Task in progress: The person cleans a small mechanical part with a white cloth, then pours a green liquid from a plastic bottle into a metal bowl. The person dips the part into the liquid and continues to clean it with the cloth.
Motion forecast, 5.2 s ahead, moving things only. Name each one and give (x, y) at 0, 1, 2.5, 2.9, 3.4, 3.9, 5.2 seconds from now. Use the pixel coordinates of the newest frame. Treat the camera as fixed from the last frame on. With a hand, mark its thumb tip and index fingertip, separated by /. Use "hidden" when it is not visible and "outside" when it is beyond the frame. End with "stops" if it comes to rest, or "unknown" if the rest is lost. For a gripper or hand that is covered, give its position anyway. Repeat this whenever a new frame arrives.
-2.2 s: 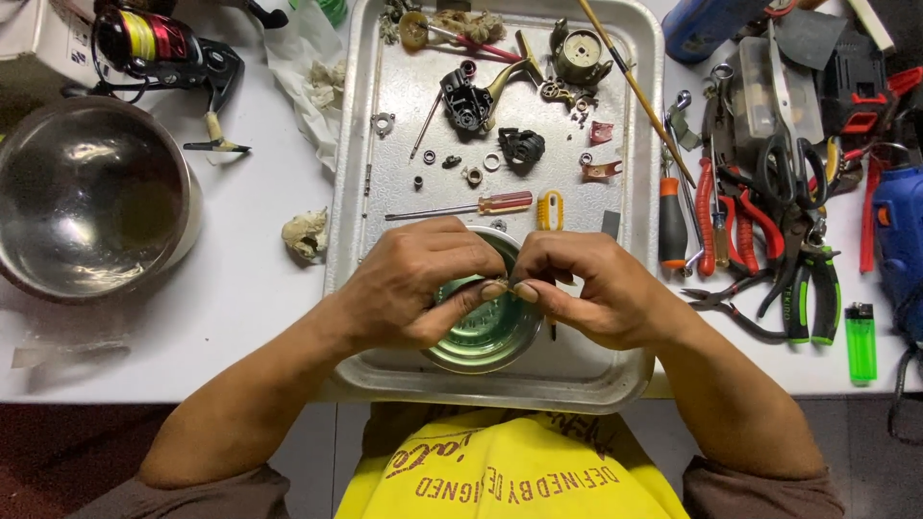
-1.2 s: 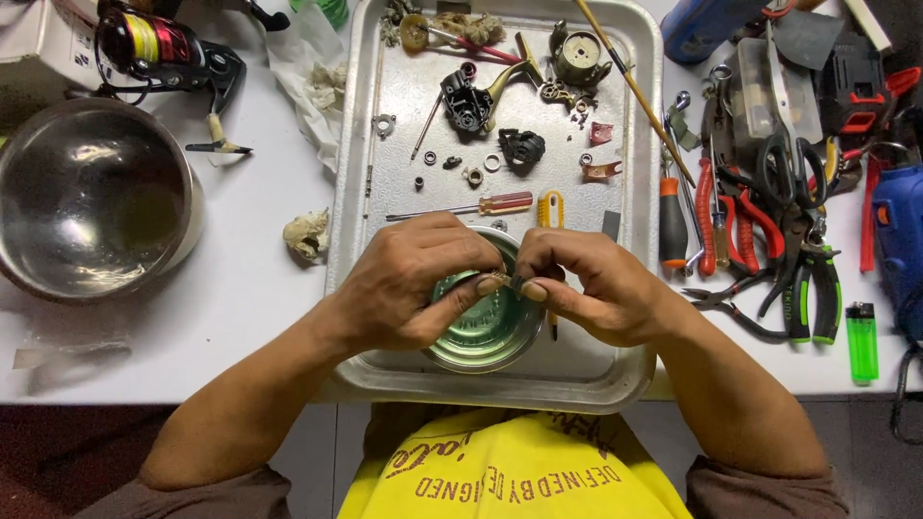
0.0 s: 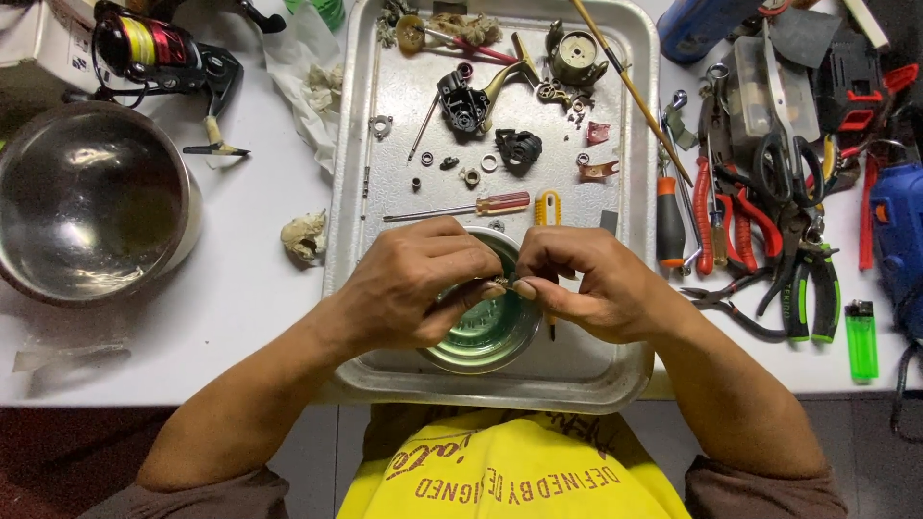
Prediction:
right hand: (517, 280)/(529, 294) (511, 278)/(525, 292) (515, 276)/(525, 288) (513, 275)/(524, 287) (513, 271)/(522, 282) stops

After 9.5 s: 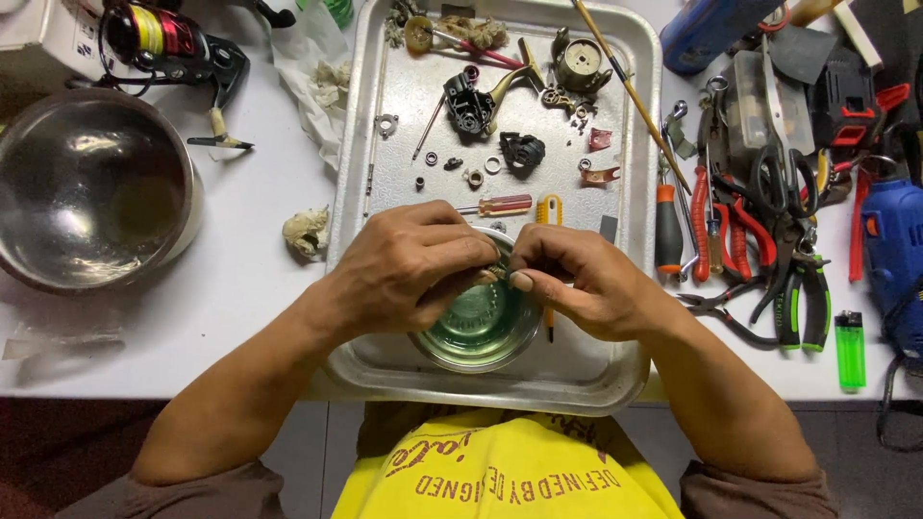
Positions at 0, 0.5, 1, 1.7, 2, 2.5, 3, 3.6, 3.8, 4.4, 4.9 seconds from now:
left hand: (490, 268)/(495, 265) (487, 270)/(492, 269) (485, 274)/(504, 274) (490, 272)/(509, 268) (488, 274)/(510, 268) (491, 275)/(508, 270) (497, 282)/(506, 282) (497, 282)/(506, 277) (506, 292)/(504, 278) (504, 292)/(499, 286) (498, 288)/(499, 284)
right hand: (515, 271)/(519, 281) (514, 270)/(517, 280) (542, 254)/(529, 269) (526, 275)/(523, 286) (527, 268)/(518, 279) (521, 280)/(516, 289) (515, 276)/(516, 292) (516, 277)/(516, 290) (513, 281)/(514, 294) (513, 288)/(511, 304) (516, 288)/(509, 299)

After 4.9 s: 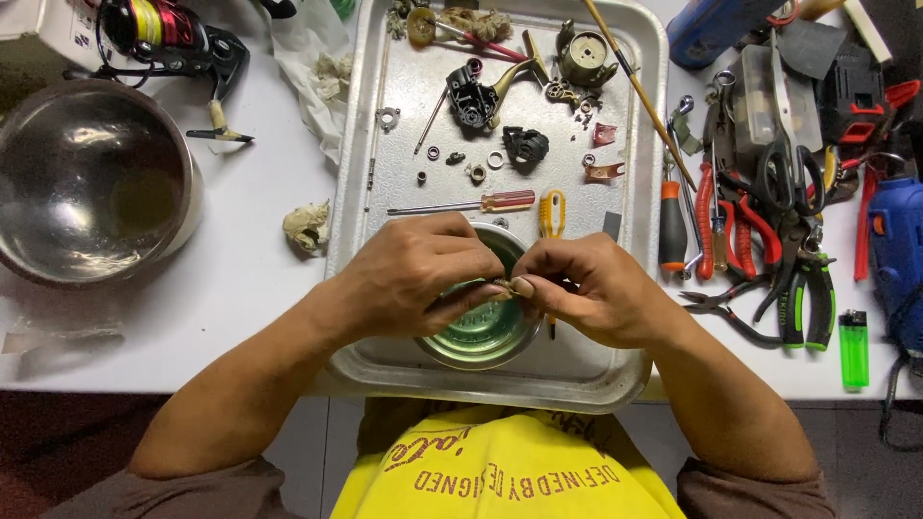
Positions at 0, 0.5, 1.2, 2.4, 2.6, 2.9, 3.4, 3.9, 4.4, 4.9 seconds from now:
left hand: (500, 286)/(501, 282) (505, 284)/(498, 282) (495, 278)/(499, 277) (502, 277)/(498, 277) (504, 281)/(502, 280) (503, 279)/(504, 277) (503, 281)/(508, 276) (500, 279)/(510, 275) (513, 281)/(519, 271) (508, 279)/(509, 272)
right hand: (518, 286)/(511, 297) (517, 280)/(513, 293) (520, 286)/(508, 292) (520, 279)/(518, 291) (518, 281)/(519, 291) (517, 279)/(518, 289) (518, 284)/(522, 294) (527, 284)/(520, 295) (526, 263)/(524, 275) (527, 259)/(521, 256)

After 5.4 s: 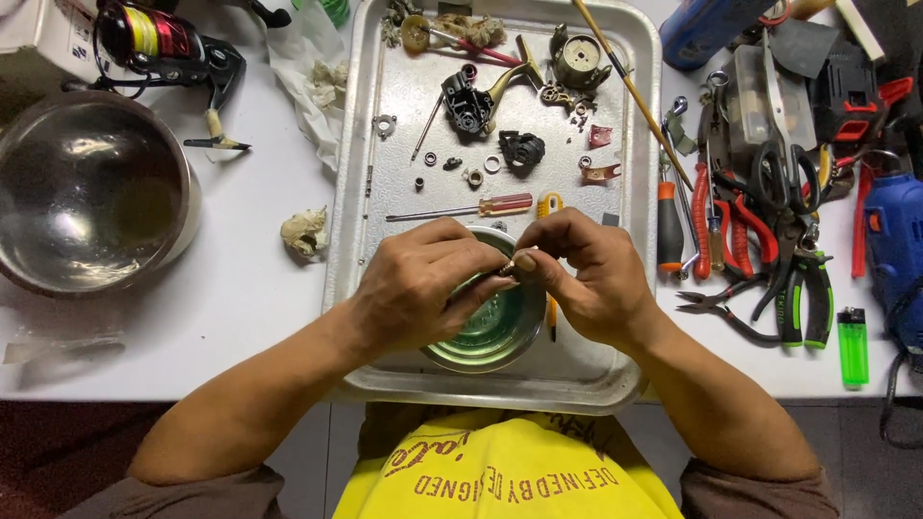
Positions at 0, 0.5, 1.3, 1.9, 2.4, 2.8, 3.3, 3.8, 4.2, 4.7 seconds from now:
small brass shaft: (509, 267) (514, 263) (509, 267) (508, 267) (506, 269) (507, 274) (508, 267) (513, 278) (507, 285) (506, 287)
left hand: (506, 274)/(512, 268) (510, 278)/(511, 269) (509, 277)/(507, 272) (506, 274)/(510, 268) (505, 279)/(508, 275) (505, 284)/(510, 279) (504, 290)/(505, 285) (505, 299)/(510, 294) (504, 295)/(509, 290) (500, 303)/(503, 296)
right hand: (526, 256)/(518, 246) (525, 260)/(516, 251) (524, 259)/(515, 254) (520, 262)/(512, 251) (520, 266)/(513, 256) (518, 269)/(512, 260) (510, 275)/(511, 266) (512, 282)/(514, 276) (519, 266)/(513, 274) (510, 271)/(508, 277)

